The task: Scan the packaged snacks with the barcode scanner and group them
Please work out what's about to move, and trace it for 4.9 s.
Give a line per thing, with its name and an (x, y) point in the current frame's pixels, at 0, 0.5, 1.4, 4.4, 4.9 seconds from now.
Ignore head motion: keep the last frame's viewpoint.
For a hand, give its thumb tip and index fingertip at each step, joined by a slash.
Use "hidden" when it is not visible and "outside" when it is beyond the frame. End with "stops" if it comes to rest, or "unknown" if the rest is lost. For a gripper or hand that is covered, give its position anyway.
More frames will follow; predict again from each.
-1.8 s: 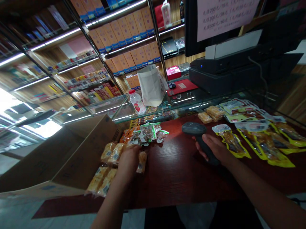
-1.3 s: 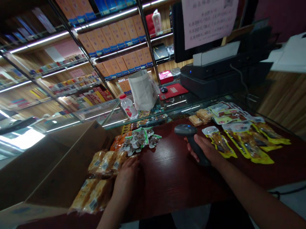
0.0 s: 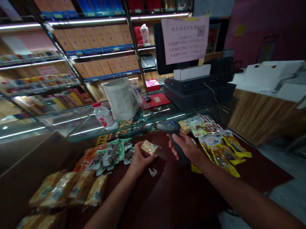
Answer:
black handheld barcode scanner: (173, 133) (169, 147) (166, 151) (183, 133) (187, 131)
clear-wrapped golden pastry: (149, 148) (145, 158) (133, 148) hidden outside
clear-wrapped golden pastry: (185, 127) (185, 127) (185, 127) hidden (172, 129)
left hand: (156, 155)/(145, 144) (155, 171)/(145, 150) (128, 150)/(128, 149) unknown
right hand: (172, 134)/(169, 137) (163, 154)/(166, 151) (168, 154)/(169, 163) (186, 134)/(177, 138) (184, 132)/(181, 139)

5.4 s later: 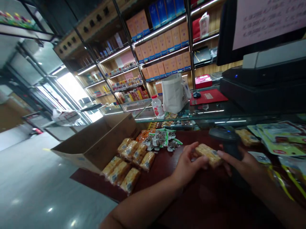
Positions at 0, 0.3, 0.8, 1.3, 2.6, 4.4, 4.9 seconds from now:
black handheld barcode scanner: (229, 144) (220, 149) (216, 149) (216, 152) (217, 153) (242, 133) (247, 129)
clear-wrapped golden pastry: (208, 155) (197, 157) (178, 139) (180, 140) (146, 158) stops
clear-wrapped golden pastry: (248, 137) (248, 137) (248, 137) (248, 137) (248, 137) hidden (226, 129)
left hand: (204, 158)/(198, 145) (188, 152)/(186, 151) (171, 140)/(170, 139) (171, 141)/(172, 141) (146, 146)/(147, 147) unknown
right hand: (216, 150)/(219, 147) (211, 155)/(214, 153) (221, 150)/(211, 154) (219, 153)/(212, 157) (223, 151)/(213, 159) (249, 133)/(232, 136) (250, 130)/(240, 137)

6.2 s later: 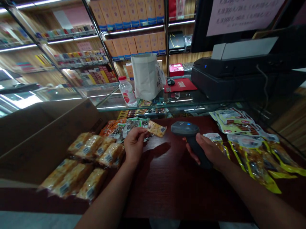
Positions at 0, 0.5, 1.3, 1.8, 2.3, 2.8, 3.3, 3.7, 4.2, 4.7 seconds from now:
black handheld barcode scanner: (189, 136) (189, 138) (188, 142) (187, 144) (187, 143) (190, 137) (227, 117) (214, 119) (204, 123) (200, 124)
clear-wrapped golden pastry: (156, 128) (158, 130) (146, 143) (78, 146) (78, 144) stops
yellow-edged snack pouch: (219, 146) (219, 146) (219, 146) (219, 146) (219, 146) (219, 146) (203, 144) (191, 144) (186, 141) (179, 130)
left hand: (146, 131)/(147, 131) (145, 132)/(148, 132) (135, 143)/(135, 142) (77, 138)/(74, 136) unknown
right hand: (195, 133)/(186, 141) (194, 136)/(185, 143) (194, 140)/(183, 147) (193, 141)/(183, 148) (193, 140)/(182, 147) (199, 135)/(186, 142) (247, 114)/(213, 120) (227, 115)/(206, 121) (211, 119)/(197, 127) (205, 122)/(195, 128)

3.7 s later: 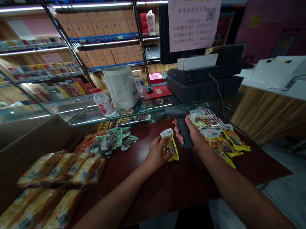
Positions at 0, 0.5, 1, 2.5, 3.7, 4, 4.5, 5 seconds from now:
black handheld barcode scanner: (180, 120) (173, 125) (171, 126) (171, 126) (174, 123) (176, 122) (176, 122) (170, 126)
yellow-edged snack pouch: (170, 145) (165, 144) (158, 135) (141, 134) (138, 132) stops
yellow-edged snack pouch: (218, 146) (218, 146) (218, 146) (218, 146) hidden hidden (160, 138) (146, 130)
left hand: (170, 154)/(169, 139) (165, 146)/(160, 145) (157, 139)/(157, 137) (136, 134)/(138, 134) unknown
right hand: (186, 115)/(175, 123) (177, 121)/(170, 129) (173, 124)/(169, 130) (173, 125)/(170, 131) (181, 125)/(165, 129) (181, 126)/(170, 130) (171, 125)/(173, 127) (170, 129)/(169, 133)

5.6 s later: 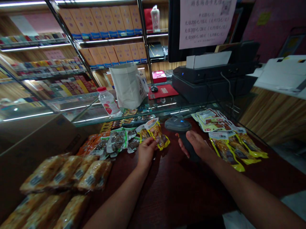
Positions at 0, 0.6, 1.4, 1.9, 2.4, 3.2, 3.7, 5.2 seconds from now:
black handheld barcode scanner: (181, 131) (184, 127) (186, 126) (187, 128) (193, 125) (187, 124) (196, 120) (187, 127)
yellow-edged snack pouch: (157, 134) (149, 131) (138, 134) stops
yellow-edged snack pouch: (225, 151) (225, 151) (225, 151) (225, 151) (207, 152) (175, 155) (181, 149) (145, 127)
left hand: (161, 140)/(159, 140) (150, 134)/(148, 134) (131, 134)/(131, 131) unknown
right hand: (185, 132)/(177, 137) (189, 127)/(180, 133) (192, 125)/(182, 131) (197, 129)/(179, 130) (204, 128)/(184, 132) (182, 132)/(183, 128) (188, 127)/(189, 123) (189, 126)/(181, 131)

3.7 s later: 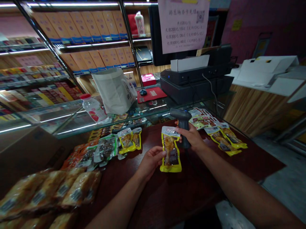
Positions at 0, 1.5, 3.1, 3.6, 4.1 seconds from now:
black handheld barcode scanner: (182, 121) (174, 128) (175, 125) (180, 124) (180, 125)
yellow-edged snack pouch: (171, 150) (134, 132) (146, 135) stops
yellow-edged snack pouch: (221, 141) (221, 141) (221, 141) (201, 150) (183, 158)
left hand: (167, 153)/(165, 153) (135, 137)/(131, 139) unknown
right hand: (175, 128)/(177, 124) (175, 127)/(170, 133) (185, 124)/(173, 130) (185, 127)/(174, 134) (184, 126)/(174, 131)

